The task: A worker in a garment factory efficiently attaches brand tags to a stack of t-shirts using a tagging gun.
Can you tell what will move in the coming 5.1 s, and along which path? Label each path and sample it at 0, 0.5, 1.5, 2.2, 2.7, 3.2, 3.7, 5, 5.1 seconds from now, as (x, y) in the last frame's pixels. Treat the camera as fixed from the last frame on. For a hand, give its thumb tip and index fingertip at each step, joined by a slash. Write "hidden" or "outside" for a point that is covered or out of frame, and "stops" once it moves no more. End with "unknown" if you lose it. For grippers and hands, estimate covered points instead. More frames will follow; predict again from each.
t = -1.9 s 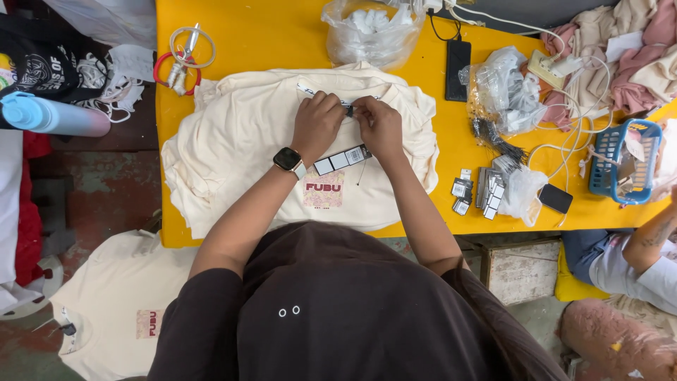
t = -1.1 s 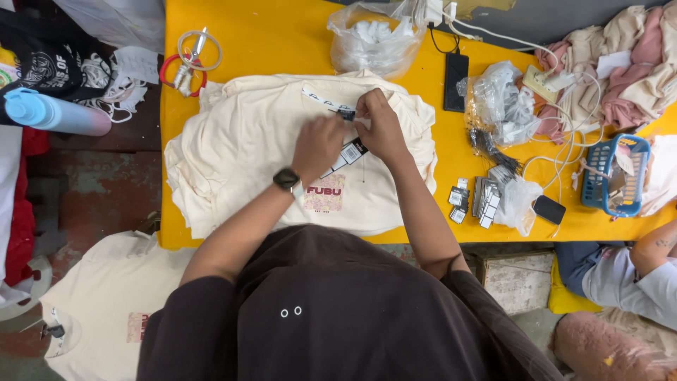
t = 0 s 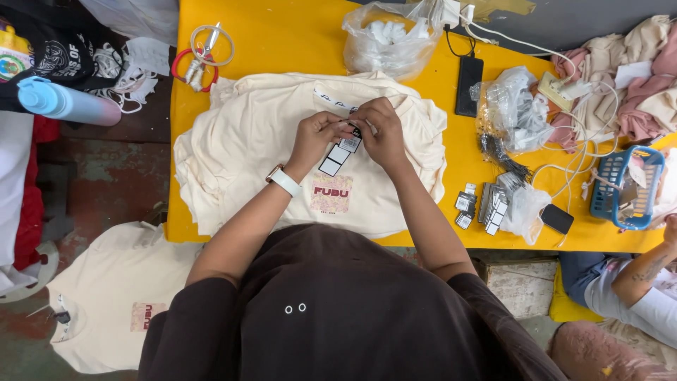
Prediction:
cream FUBU t-shirt: (315, 161) (315, 161) (315, 161) (321, 156) (330, 161) (210, 294) (177, 371) (123, 280) (123, 280)
left hand: (345, 123)/(347, 123) (347, 129)/(342, 125) (343, 151)/(342, 150) (233, 201)/(222, 206) (229, 239)/(204, 239) outside outside (204, 334)/(200, 329) (213, 306)/(211, 299)
right hand: (352, 118)/(351, 118) (348, 122)/(348, 127) (356, 156)/(352, 149) (422, 217)/(428, 218) (422, 209)/(427, 216) (326, 236)/(318, 235) (209, 282)/(204, 269) (292, 288)/(287, 278) (316, 295)/(315, 288)

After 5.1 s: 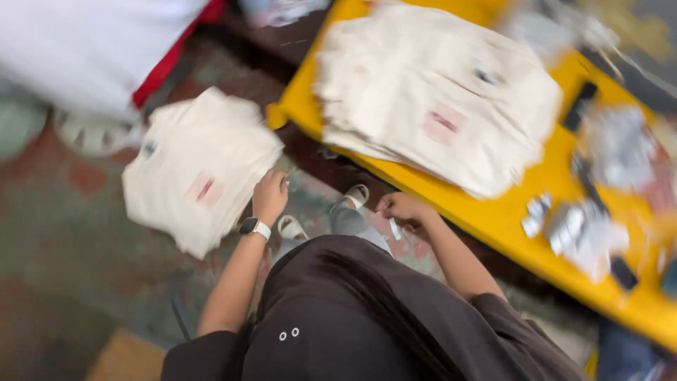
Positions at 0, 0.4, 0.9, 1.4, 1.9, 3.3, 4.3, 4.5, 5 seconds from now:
small barcode tag: hidden hidden (541, 214) (544, 189) (525, 192) (554, 175) (531, 140) (541, 133) (543, 113)
long black and white hang tag: hidden hidden (587, 239) (587, 239) (573, 244) (544, 185) (520, 153) (531, 144) (531, 123)
thin black tag string: hidden hidden hidden hidden hidden outside outside (664, 185) (551, 117)
left hand: (287, 185)/(287, 179) (438, 148)/(445, 147) (500, 178)/(502, 182) (544, 190)/(534, 188) (524, 192)/(521, 190) (547, 177)/(552, 166) (521, 141)/(529, 126) (530, 134)/(537, 120) (531, 115)/(542, 102)
right hand: (381, 217)/(379, 213) (526, 202)/(535, 205) (539, 210)/(544, 215) (567, 206)/(568, 205) (582, 238)/(585, 241) (676, 195)/outside outside (620, 159)/(624, 161) (551, 121)/(554, 117)

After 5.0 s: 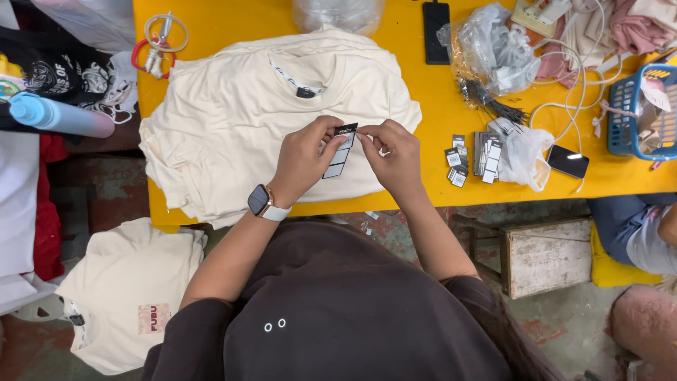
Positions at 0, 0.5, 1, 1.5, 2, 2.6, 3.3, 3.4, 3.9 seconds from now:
small barcode tag: (344, 138) (319, 131) (310, 128) hidden hidden (298, 124) (323, 132) stops
long black and white hang tag: (338, 155) (312, 147) (304, 149) hidden hidden (291, 142) (308, 142) stops
thin black tag string: (358, 132) (335, 127) (321, 119) (323, 144) (318, 131) (317, 102) (333, 127) (332, 127) (326, 116)
left hand: (341, 137)/(341, 123) (318, 131)/(316, 118) (313, 130)/(311, 117) (313, 157)/(320, 148) (308, 144)/(317, 131) (299, 122)/(290, 114) (302, 90)/(304, 89) (303, 90)/(305, 90) (305, 95)/(305, 94)
right hand: (360, 135)/(359, 133) (335, 128)/(333, 126) (322, 122)/(321, 124) (322, 156)/(315, 148) (321, 140)/(312, 131) (320, 84)/(316, 75) (323, 96)/(319, 85) (319, 95)/(316, 84) (315, 98)/(315, 72)

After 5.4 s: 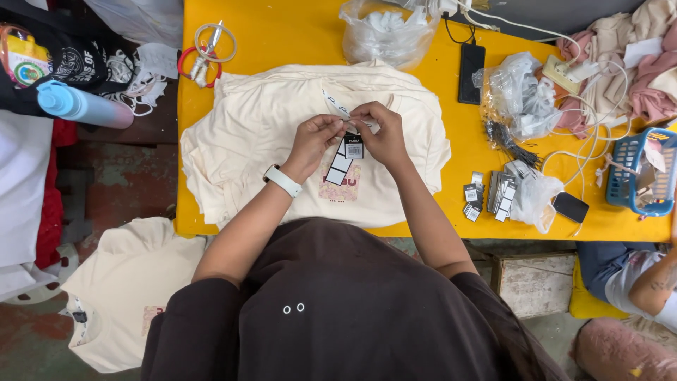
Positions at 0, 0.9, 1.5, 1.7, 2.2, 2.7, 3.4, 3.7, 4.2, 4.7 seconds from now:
cream FUBU t-shirt: (319, 150) (319, 150) (330, 158) (331, 173) (172, 322) (150, 377) (130, 323) (133, 293) stops
long black and white hang tag: (341, 162) (97, 359) stops
thin black tag string: (348, 122) (347, 139) (347, 139) (347, 139) hidden hidden hidden hidden hidden hidden
left hand: (342, 123)/(343, 120) (266, 141)/(262, 137) (255, 175)/(245, 177) (239, 202)/(213, 202) outside outside outside (207, 337)/(203, 330) (310, 223)/(318, 220) (429, 225)/(431, 222)
right hand: (351, 121)/(352, 113) (419, 145)/(425, 133) (433, 202)/(434, 206) (465, 200)/(468, 204) (352, 196)/(352, 177) (161, 281)/(118, 256) (194, 243)/(186, 247) (288, 273)/(281, 263) (418, 219)/(420, 219) (463, 200)/(467, 200)

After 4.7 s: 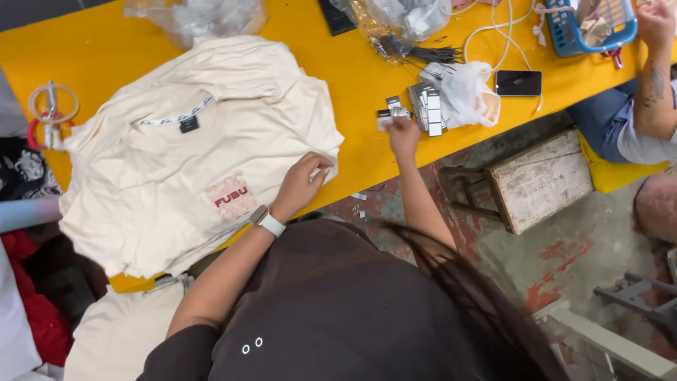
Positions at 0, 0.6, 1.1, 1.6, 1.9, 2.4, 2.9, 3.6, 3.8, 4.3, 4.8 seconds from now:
small barcode tag: (385, 121) (341, 142) (347, 124) (329, 116) (321, 112) (288, 124) (236, 150) (185, 170) (183, 166) (177, 154) (169, 160)
long black and white hang tag: (434, 112) (434, 114) (345, 142) (332, 135) (323, 132) (293, 143) (245, 169) (209, 187) (205, 182) (201, 171) (189, 167)
thin black tag string: hidden hidden hidden (445, 44) (471, 5) (377, 62) (244, 142) (174, 163) (173, 159) (169, 147) (181, 152)
left hand: (328, 166)/(332, 162) (336, 144)/(332, 140) (342, 123)/(340, 118) (324, 118)/(318, 103) (317, 112)/(312, 102) (280, 124)/(277, 114) (234, 150)/(229, 139) (184, 169)/(177, 160) (182, 166)/(175, 157) (177, 154)/(170, 144) (169, 158)/(164, 147)
right hand: (379, 124)/(385, 122) (433, 99)/(441, 99) (407, 80)/(402, 69) (447, 38)/(452, 39) (470, 1)/outside (332, 96)/(329, 98) (247, 141)/(243, 144) (175, 161)/(171, 164) (174, 158)/(171, 159) (170, 148)/(169, 148) (183, 152)/(180, 154)

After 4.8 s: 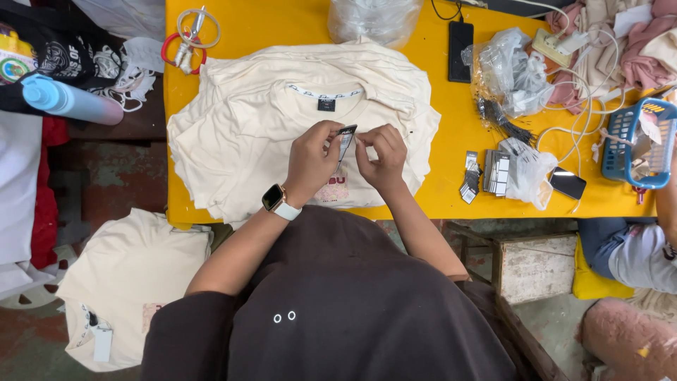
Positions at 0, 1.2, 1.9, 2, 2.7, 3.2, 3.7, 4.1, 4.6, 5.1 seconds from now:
small barcode tag: (346, 138) hidden (334, 144) (334, 144) (334, 144) (343, 138) (345, 132) (332, 128) (314, 123) (318, 118)
long black and white hang tag: (343, 148) hidden (324, 159) (324, 159) (324, 159) (330, 155) (326, 151) (322, 148) (318, 144) (319, 141)
thin black tag string: (357, 135) (341, 147) (340, 114) (343, 115) (341, 110) (338, 115) (331, 109) (325, 103) (317, 96) (319, 95)
left hand: (340, 135)/(343, 125) (335, 154)/(340, 153) (314, 125)/(314, 117) (319, 113)/(323, 107) (326, 107)/(326, 108) (331, 131)/(334, 133) (359, 151)/(357, 155) (349, 142)/(353, 143) (307, 104)/(309, 99) (308, 97)/(315, 96)
right hand: (358, 136)/(355, 137) (344, 149)/(339, 135) (343, 103)/(340, 98) (344, 108)/(340, 101) (342, 112)/(338, 92) (333, 114)/(336, 97) (330, 107)/(329, 92) (311, 97)/(311, 95) (320, 90)/(317, 83) (321, 91)/(319, 77)

